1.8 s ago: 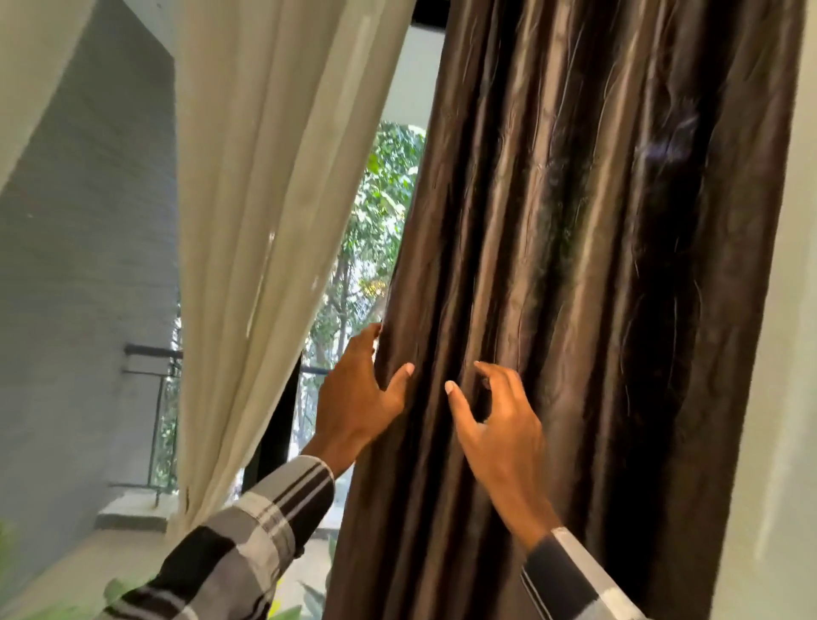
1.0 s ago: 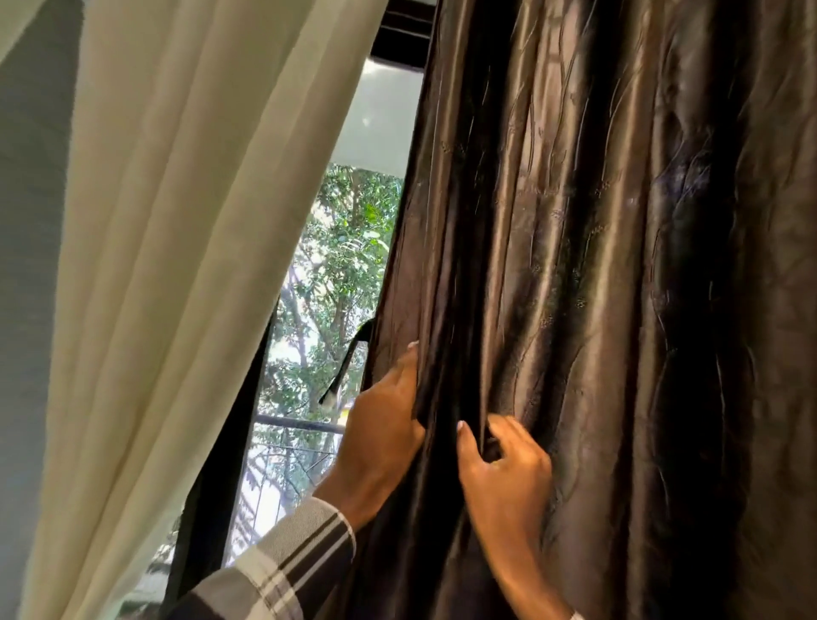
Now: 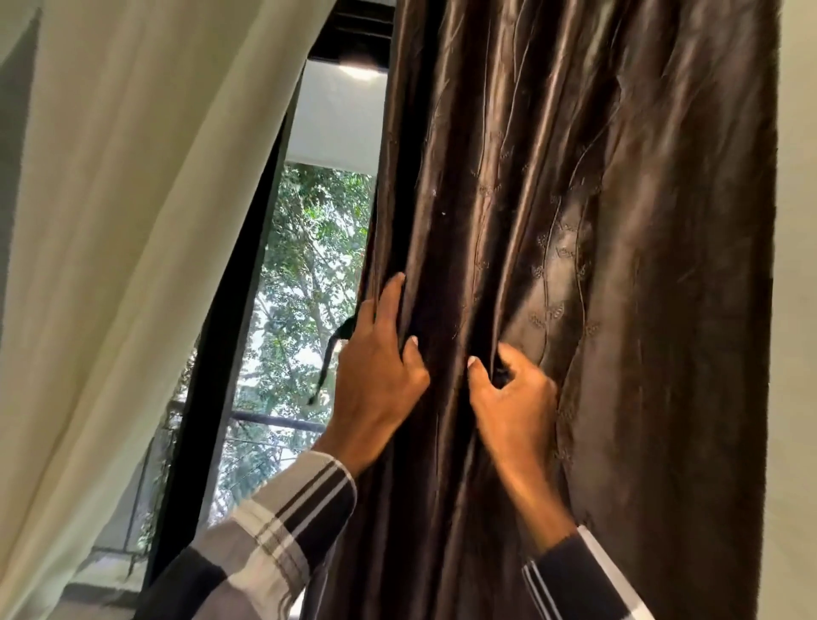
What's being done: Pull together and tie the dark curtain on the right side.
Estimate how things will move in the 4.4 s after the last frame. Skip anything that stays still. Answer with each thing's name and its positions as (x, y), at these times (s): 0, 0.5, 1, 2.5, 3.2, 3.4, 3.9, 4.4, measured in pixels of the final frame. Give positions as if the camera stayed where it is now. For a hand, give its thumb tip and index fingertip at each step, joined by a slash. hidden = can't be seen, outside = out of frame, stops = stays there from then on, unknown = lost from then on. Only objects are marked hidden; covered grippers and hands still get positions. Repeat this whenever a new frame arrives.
dark brown satin curtain: (562, 326) (560, 333) (562, 327) (529, 336) (499, 341) (492, 343) (490, 334) (479, 321)
left hand: (417, 338)/(399, 265) (441, 339)/(426, 349) (429, 364)/(426, 339) (464, 376)/(464, 384) (463, 409)/(480, 398) (483, 370)/(472, 401) (466, 368)/(459, 373) (475, 376)/(475, 344)
right hand: (475, 355)/(481, 354) (445, 371)/(442, 353) (516, 389)/(558, 358) (565, 375)/(621, 360) (472, 405)/(474, 404) (456, 433)/(446, 408) (512, 372)/(534, 358) (498, 362)/(491, 346)

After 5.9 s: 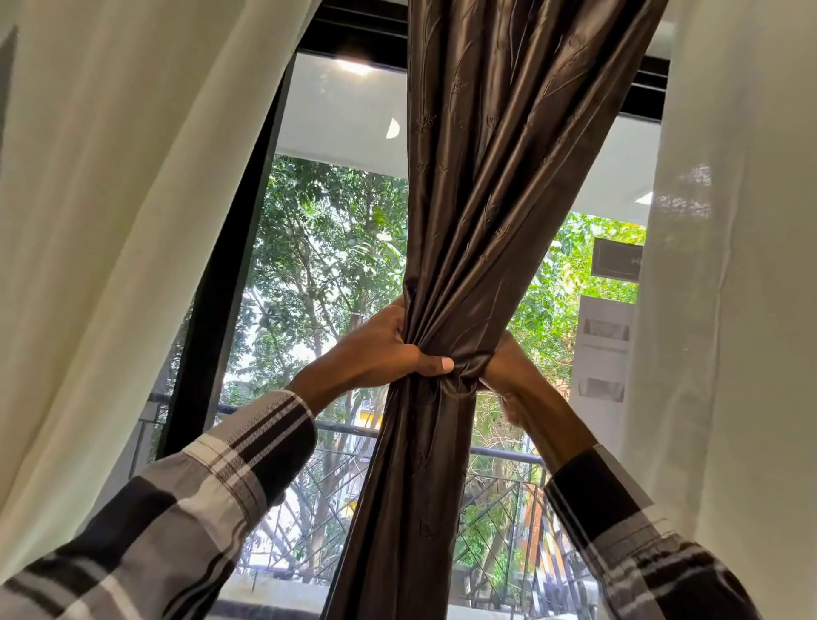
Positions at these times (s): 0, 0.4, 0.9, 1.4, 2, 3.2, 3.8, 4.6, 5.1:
dark brown satin curtain: (460, 313) (457, 314) (460, 320) (457, 307) (449, 306) (452, 299) (457, 294) (472, 294) (476, 290)
dark brown tieback strap: hidden hidden hidden (508, 352) (494, 343) (446, 348) (467, 331) (463, 323) (466, 312)
left hand: (446, 367)/(451, 322) (446, 364)/(445, 314) (446, 367)/(452, 334) (434, 351)/(405, 328) (405, 348)/(397, 316) (432, 313)/(423, 324) (410, 306)/(404, 316) (443, 311)/(436, 318) (434, 319)/(441, 321)
right hand: (451, 349)/(447, 341) (451, 346)/(449, 341) (469, 358)/(459, 334) (493, 352)/(481, 352) (493, 334)/(494, 332) (456, 400)/(436, 346) (517, 327)/(506, 323) (466, 336)/(471, 324) (455, 323)/(469, 308)

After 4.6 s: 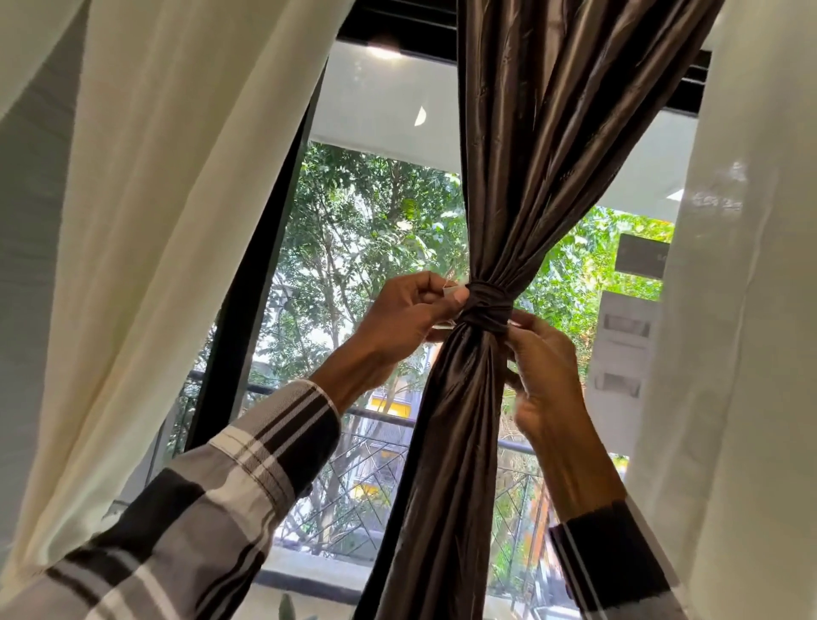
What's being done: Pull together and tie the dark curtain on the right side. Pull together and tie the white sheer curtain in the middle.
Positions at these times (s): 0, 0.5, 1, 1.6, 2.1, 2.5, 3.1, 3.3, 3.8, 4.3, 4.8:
dark brown satin curtain: (495, 281) (500, 277) (496, 279) (488, 282) (473, 315) stops
dark brown tieback strap: (486, 308) (489, 297) (488, 300) (486, 303) (468, 312) stops
white sheer curtain: (740, 320) (740, 320) (740, 320) (740, 320) (740, 320) (740, 320) (740, 320) outside outside outside outside
left hand: (468, 295)/(462, 301) (459, 303)/(465, 305) (470, 302)/(450, 278) (459, 305)/(470, 302) (453, 306)/(441, 294) (722, 374)/(723, 362) (748, 390)/(742, 328) (749, 403)/(769, 344) (769, 445)/(767, 422) (785, 484)/(783, 488) (801, 505)/(791, 496)
right hand: (488, 321)/(493, 310) (479, 307)/(492, 294) (481, 309)/(486, 296) (465, 306)/(485, 298) (499, 358)/(521, 321) (763, 414)/(757, 387) outside (754, 396)/(771, 378) (764, 450)/(759, 477) outside outside

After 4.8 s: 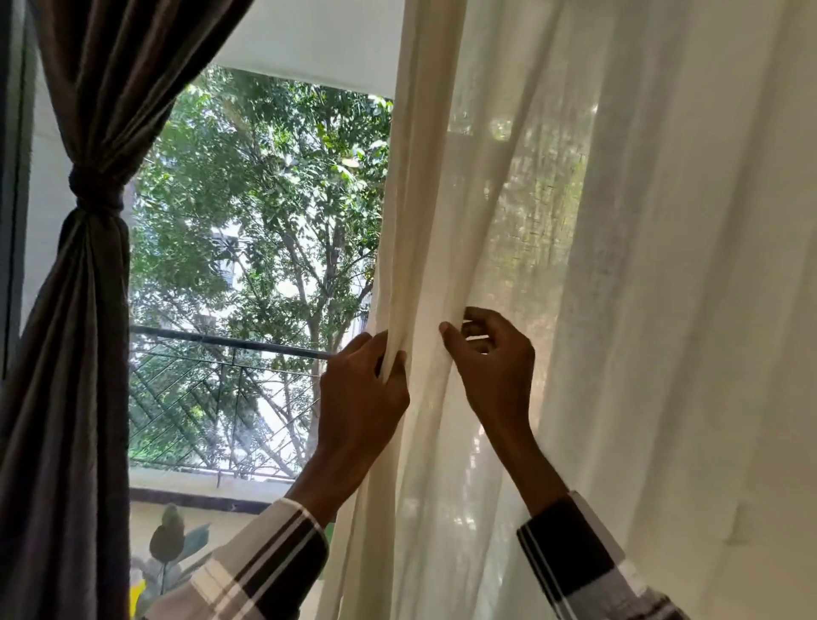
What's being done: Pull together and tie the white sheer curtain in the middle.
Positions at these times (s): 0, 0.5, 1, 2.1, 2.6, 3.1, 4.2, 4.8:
white sheer curtain: (549, 313) (546, 341) (533, 417) (530, 455) (510, 446) (511, 491) (518, 525) (525, 570)
left hand: (402, 350)/(402, 345) (391, 424)/(404, 384) (415, 507)/(420, 464) (373, 561)/(379, 572) (363, 557)/(372, 567) (416, 598)/(428, 601) (410, 618)/outside outside
right hand: (446, 322)/(463, 310) (464, 360)/(491, 345) (429, 502)/(427, 500) (470, 527)/(519, 501) (428, 531)/(435, 548) outside (491, 583)/(502, 594) outside

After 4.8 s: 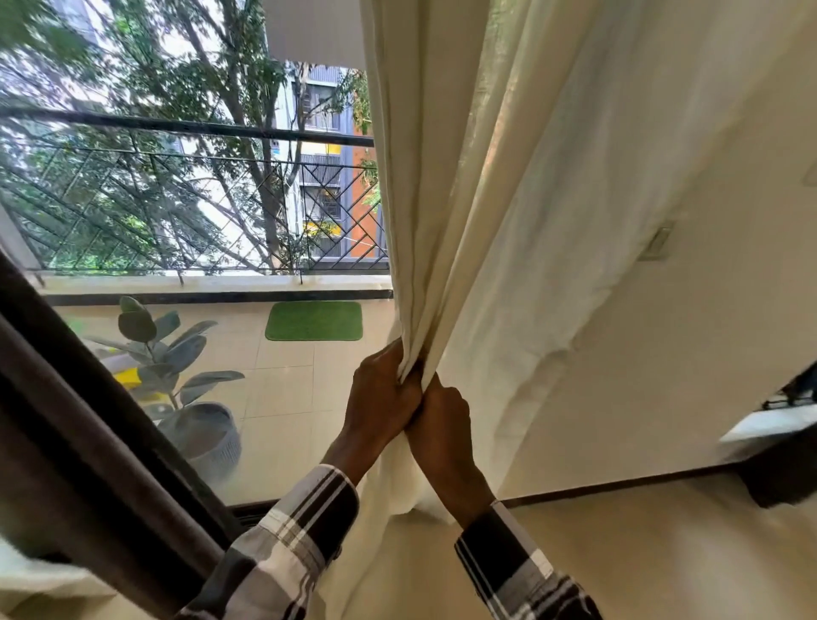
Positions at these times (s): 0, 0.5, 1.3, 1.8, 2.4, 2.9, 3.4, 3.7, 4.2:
white sheer curtain: (472, 300) (473, 300) (437, 310) (428, 314) (428, 302) (425, 298) (435, 298) (437, 296) (443, 295)
left hand: (423, 355)/(425, 368) (405, 360)/(407, 369) (418, 365)/(414, 364) (452, 369)/(429, 352) (421, 355)/(413, 327) (410, 345)/(423, 331) (418, 344)/(425, 334) (421, 344)/(424, 331) (395, 323)/(414, 336)
right hand: (403, 384)/(413, 367) (499, 342)/(546, 321) (425, 364)/(426, 373) (402, 401)/(401, 400) (451, 341)/(473, 312) (448, 328)/(435, 320) (423, 347)/(419, 336) (399, 365)/(416, 333) (414, 366)/(418, 339)

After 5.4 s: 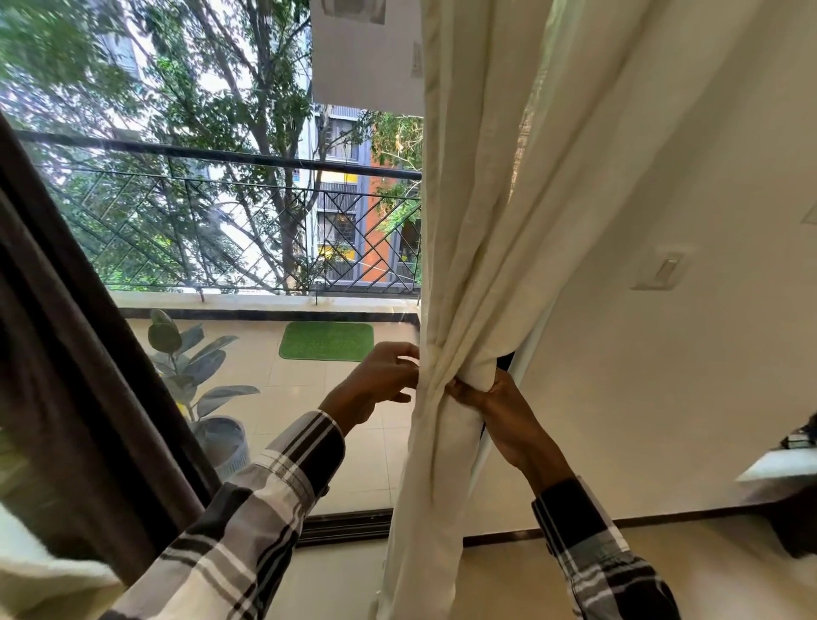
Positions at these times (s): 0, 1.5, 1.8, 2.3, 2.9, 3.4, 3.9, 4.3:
white sheer curtain: (468, 326) (458, 327) (460, 326) (458, 325) (451, 329) (470, 336) (456, 328) (456, 321)
white fabric tieback strap: hidden (429, 362) (434, 361) (452, 396) (474, 393) (458, 401) (442, 391) (441, 374)
left hand: (427, 379)/(430, 365) (437, 372)/(441, 389) (443, 370)/(453, 386) (446, 358)/(444, 343) (436, 357)/(439, 348) (444, 398)/(459, 379) (437, 385)/(437, 374) (439, 362)/(425, 354)
right hand: (447, 383)/(445, 359) (438, 393)/(455, 382) (444, 388)/(447, 381) (448, 398)/(450, 398) (509, 400)/(513, 400) (454, 388)/(449, 362) (423, 366)/(417, 356) (416, 405)/(422, 405)

